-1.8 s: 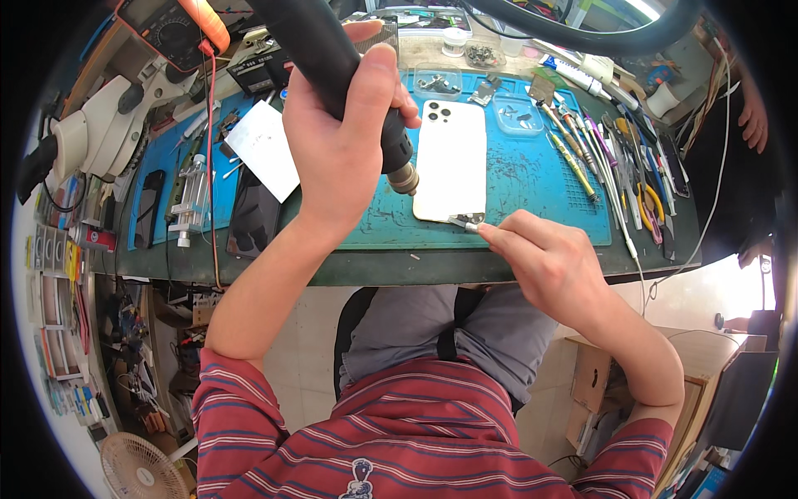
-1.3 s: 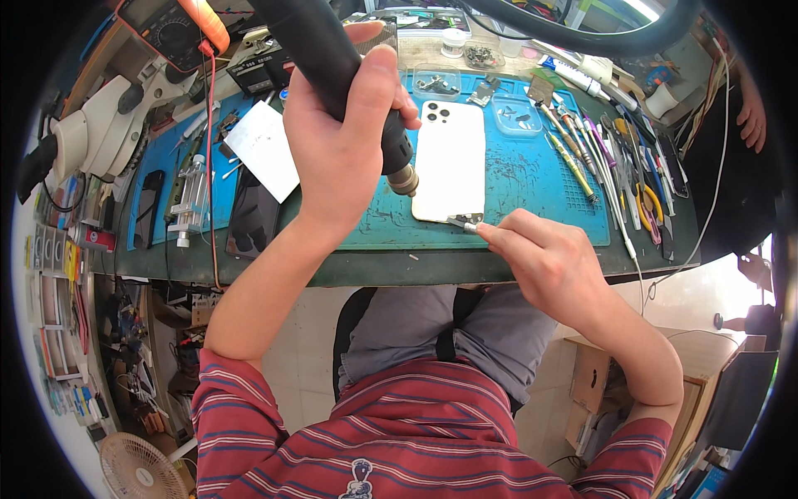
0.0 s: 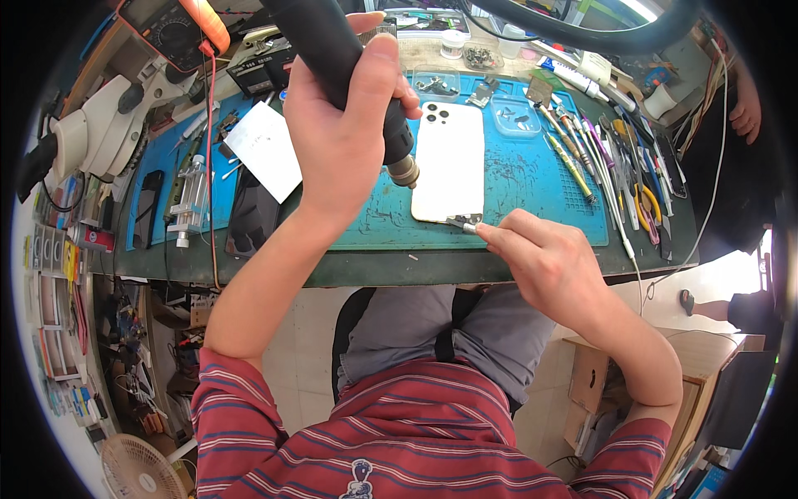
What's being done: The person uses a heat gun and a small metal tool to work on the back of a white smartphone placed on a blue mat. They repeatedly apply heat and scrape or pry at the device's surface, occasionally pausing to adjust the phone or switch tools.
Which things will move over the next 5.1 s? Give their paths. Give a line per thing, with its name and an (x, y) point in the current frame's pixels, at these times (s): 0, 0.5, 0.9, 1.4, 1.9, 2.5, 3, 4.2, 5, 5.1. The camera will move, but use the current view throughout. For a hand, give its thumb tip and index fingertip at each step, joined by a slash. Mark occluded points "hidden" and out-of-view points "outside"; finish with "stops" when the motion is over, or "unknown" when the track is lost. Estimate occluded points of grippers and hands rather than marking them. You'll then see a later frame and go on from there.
black heat gun: (343, 75) (356, 94) (354, 69) (358, 76) (359, 85) (356, 80) (335, 78) (160, 127) (235, 96) (221, 103)
yellow-handled craft knife: (487, 232) (487, 232) (487, 231) (487, 233) (486, 232) (486, 232) (486, 227) (455, 143) (457, 195) (445, 199)
left hand: (384, 49)/(387, 23) (399, 68)/(401, 41) (398, 46)/(394, 22) (405, 55)/(399, 29) (411, 68)/(406, 39) (407, 66)/(405, 37) (386, 61)/(384, 32) (181, 96)/(215, 52) (245, 64)/(272, 27) (234, 68)/(266, 30)
right hand: (509, 258)/(485, 231) (509, 258)/(486, 232) (507, 256)/(486, 231) (509, 256)/(485, 231) (509, 257)/(485, 231) (508, 259)/(486, 231) (509, 252)/(488, 229) (444, 169)/(443, 164) (418, 222)/(476, 138) (410, 218)/(470, 138)

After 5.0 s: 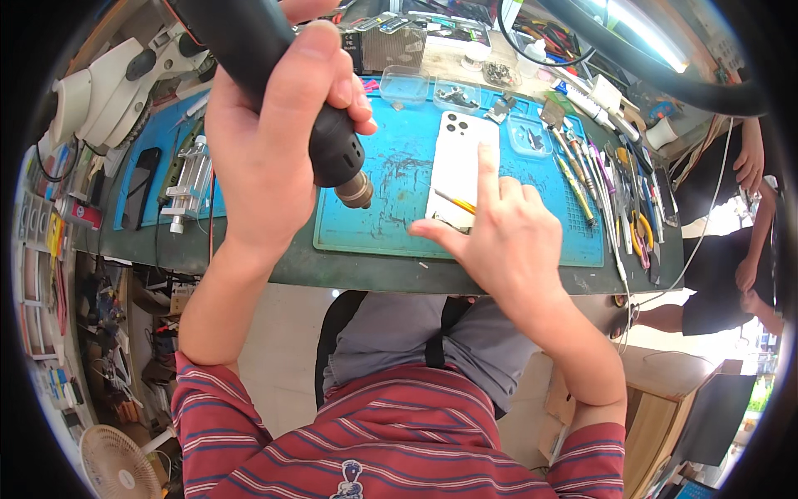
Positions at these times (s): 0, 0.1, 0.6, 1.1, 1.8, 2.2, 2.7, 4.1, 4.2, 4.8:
black heat gun: (274, 75) (259, 79) (266, 77) (435, 92) (438, 93) (393, 93) (424, 105) (306, 91) (307, 89) (314, 90)
yellow-handled craft knife: (469, 207) (457, 209) (542, 218) (516, 248) (508, 243) (519, 235) (567, 225) (598, 224) stops
blue toothbrush: hidden hidden hidden hidden hidden hidden hidden (648, 202) (648, 202) (670, 187)
left hand: (300, 41)/(324, 9) (287, 42)/(316, 11) (290, 33)/(320, 6) (460, 33)/(468, 69) (465, 45)/(478, 34) (444, 83)/(446, 43) (475, 56)/(471, 47) (335, 53)/(353, 38) (335, 53)/(352, 38) (343, 53)/(360, 38)
right hand: (427, 230)/(493, 153) (420, 225)/(488, 153) (506, 220)/(527, 179) (528, 266)/(513, 242) (518, 262)/(506, 242) (529, 253)/(520, 231) (567, 242)/(562, 221) (657, 224)/(660, 218) (656, 218)/(660, 212) (665, 214)/(667, 201)

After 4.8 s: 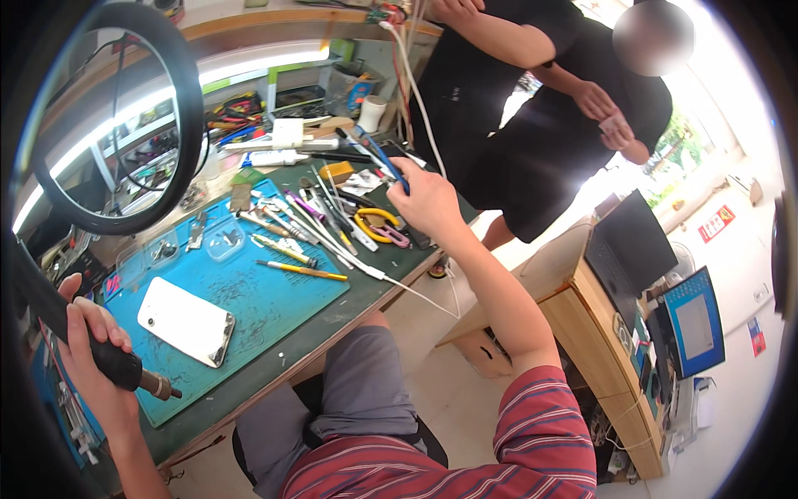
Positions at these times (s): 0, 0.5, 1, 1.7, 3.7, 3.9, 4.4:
black heat gun: (77, 334) (89, 334) (92, 338) (89, 390) (77, 360) (80, 343) (107, 321)
yellow-handled craft knife: (303, 271) (303, 271) (303, 271) (303, 271) (303, 271) (291, 274) (253, 350)
blue toothbrush: (385, 160) (297, 254) (297, 274) (224, 319) (331, 206) stops
left hand: (72, 302)/(77, 273) (80, 303)/(82, 277) (84, 307)/(89, 280) (76, 363)/(75, 348) (64, 334)/(69, 299) (67, 313)/(76, 282) (76, 274)/(86, 247)
right hand: (397, 184)/(395, 170) (332, 266)/(315, 245) (328, 284)/(310, 269) (270, 312)/(246, 307) (346, 234)/(344, 230) (313, 273)/(311, 262) (301, 323)/(272, 321)

